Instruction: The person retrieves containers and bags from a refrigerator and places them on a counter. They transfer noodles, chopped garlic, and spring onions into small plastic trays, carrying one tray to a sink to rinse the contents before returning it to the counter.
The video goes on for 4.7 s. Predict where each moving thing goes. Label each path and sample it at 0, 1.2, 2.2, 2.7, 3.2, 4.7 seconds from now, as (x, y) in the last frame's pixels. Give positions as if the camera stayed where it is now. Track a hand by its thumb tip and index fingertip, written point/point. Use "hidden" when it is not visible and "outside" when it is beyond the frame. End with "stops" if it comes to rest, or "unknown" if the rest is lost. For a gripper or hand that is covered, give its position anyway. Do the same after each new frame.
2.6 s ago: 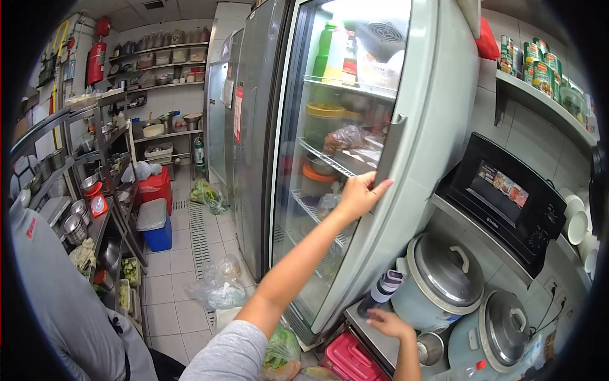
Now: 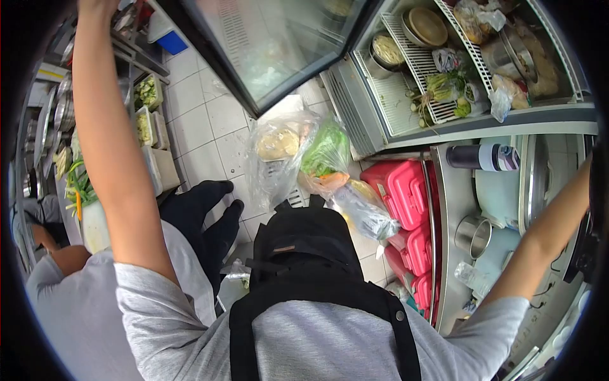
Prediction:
glass refrigerator door: hidden (273, 60) (269, 71) (287, 87) hidden (271, 28)
clear bag of yellowish produce: (366, 210) (358, 206) (371, 244) (378, 245) stops

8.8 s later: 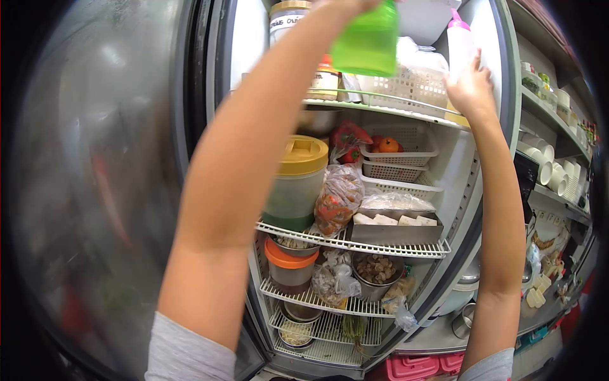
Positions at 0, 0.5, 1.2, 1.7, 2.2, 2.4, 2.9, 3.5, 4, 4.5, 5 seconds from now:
green plastic bottle: (365, 36) (409, 47) (421, 82) (421, 82) (421, 82) (421, 82) (421, 82) (421, 82) (421, 82) hidden hidden
small jar with red lid: (324, 81) (311, 64) (358, 79) (360, 82) (373, 80) (373, 80) (373, 80) (373, 80) (373, 80) hidden hidden
jar labelled spring onion: (288, 23) (288, 23) (294, 27) (295, 19) (402, 27) (474, 52) (535, 182) (416, 305) (316, 355) (277, 379) outside
jar of chopped garlic: hidden (301, 74) (301, 74) (301, 74) (301, 74) (299, 74) (294, 68) (303, 53) outside outside outside
round mustard-yellow lid: hidden (305, 52) (305, 52) (305, 52) (305, 52) (303, 52) (299, 43) (229, 16) outside outside outside
left hand: (395, 0)/outside (379, 47)/(343, 36) (326, 15)/(300, 3) outside outside (335, 39)/(298, 36) (318, 54)/(275, 39) (267, 4)/(230, 13) outside outside/(110, 377) (229, 346)/(202, 327)
right hand: (449, 73)/(481, 50) (394, 55)/(409, 23) (348, 66)/(349, 55) (351, 65)/(355, 62) (439, 18)/(426, 14) (503, 64)/(479, 46) (512, 242)/(526, 190) (412, 345)/(416, 305) outside/(314, 373) outside outside

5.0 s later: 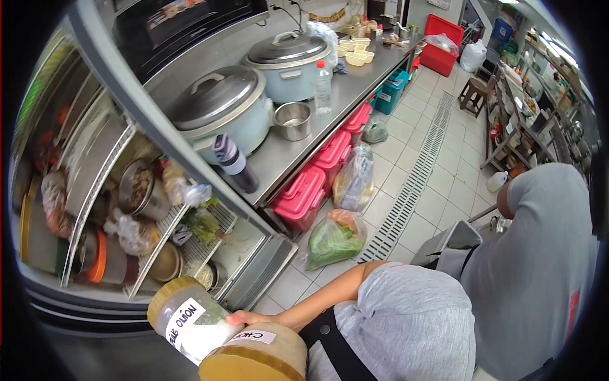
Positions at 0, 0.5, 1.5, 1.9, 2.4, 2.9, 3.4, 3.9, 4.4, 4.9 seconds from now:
jar labelled spring onion: (193, 320) (259, 207) (403, 67) (429, 50) (401, 41) (391, 42) stops
jar of chopped garlic: (257, 354) (298, 305) (414, 163) (447, 65) (407, 45) (389, 53) (386, 47) (378, 48) (384, 48) (383, 59)
round mustard-yellow lid: (249, 368) (293, 321) (417, 157) (447, 67) (405, 48) (388, 55) (385, 49) (377, 50) (385, 44) (379, 44)
left hand: (140, 363)/(127, 371) (167, 290)/(143, 306) (300, 101)/(253, 114) (447, 52)/(446, 42) (417, 39)/(403, 31) (399, 48)/(386, 42) (388, 50)/(377, 45) (382, 56)/(378, 56) (384, 45)/(380, 49) (377, 52)/(378, 50)
right hand: (225, 316)/(209, 335) (298, 205)/(271, 225) (421, 68)/(406, 74) (440, 53)/(428, 55) (406, 41)/(402, 46) (394, 46)/(397, 39) (394, 44)/(382, 35) (384, 46)/(373, 35) (393, 37)/(379, 30) (391, 39)/(377, 32)

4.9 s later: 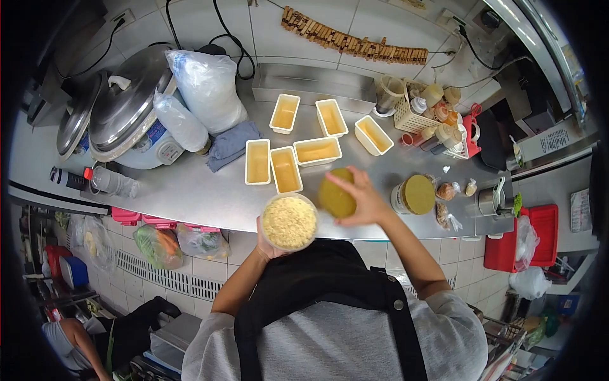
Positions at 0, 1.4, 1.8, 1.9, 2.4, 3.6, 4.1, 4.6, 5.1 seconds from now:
jar of chopped garlic: (289, 223) (265, 219) (258, 211) (257, 207) (248, 201) (260, 195) (260, 195) (271, 209) (279, 211)
round mustard-yellow lid: (338, 193) (368, 185) stops
metal utensil cup: (489, 200) (489, 200) (489, 200) (489, 200) (489, 200) (468, 205) stops
left hand: (267, 210)/(295, 205) (238, 225)/(259, 212) (239, 220)/(237, 219) (239, 224)/(238, 220) (238, 220)/(228, 210) (260, 233)/(245, 220) (288, 208)/(242, 197) (284, 228)/(247, 204) (249, 213)/(256, 200)
right hand: (341, 225)/(330, 180) (278, 208)/(278, 202) (273, 207)/(276, 200) (282, 208)/(282, 191) (466, 182)/(474, 182) (478, 204)/(477, 207) (501, 187)/(502, 187) (288, 186)/(284, 183) (290, 190)/(291, 189)

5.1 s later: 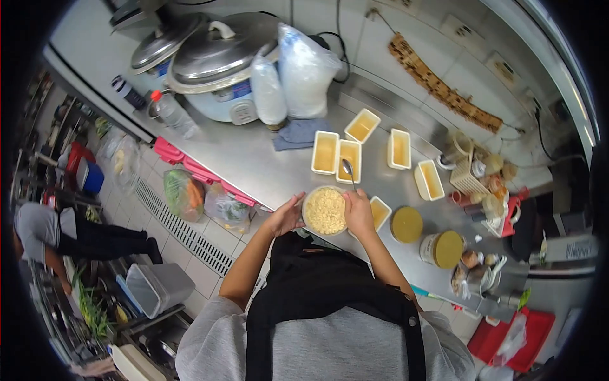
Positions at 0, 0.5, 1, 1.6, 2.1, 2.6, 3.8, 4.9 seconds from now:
jar of chopped garlic: (324, 211) (347, 203) (346, 205) (347, 206) (347, 205) (346, 202) (350, 199) (345, 197)
metal spoon: (350, 174) (386, 199) (375, 205) (373, 206) (376, 200) (373, 209) (379, 203) (370, 211)
left hand: (299, 200)/(307, 192) (327, 186)/(346, 190) (331, 190)/(345, 194) (334, 192)/(346, 196) (335, 189)/(344, 192) (336, 188)/(344, 190) (341, 188)/(348, 190) (333, 182)/(344, 185)
right hand: (346, 195)/(346, 195) (392, 212)/(394, 198) (391, 226)/(387, 208) (387, 226)/(381, 207) (390, 215)/(382, 199) (390, 219)/(380, 207) (395, 220)/(385, 206) (380, 221)/(374, 212)

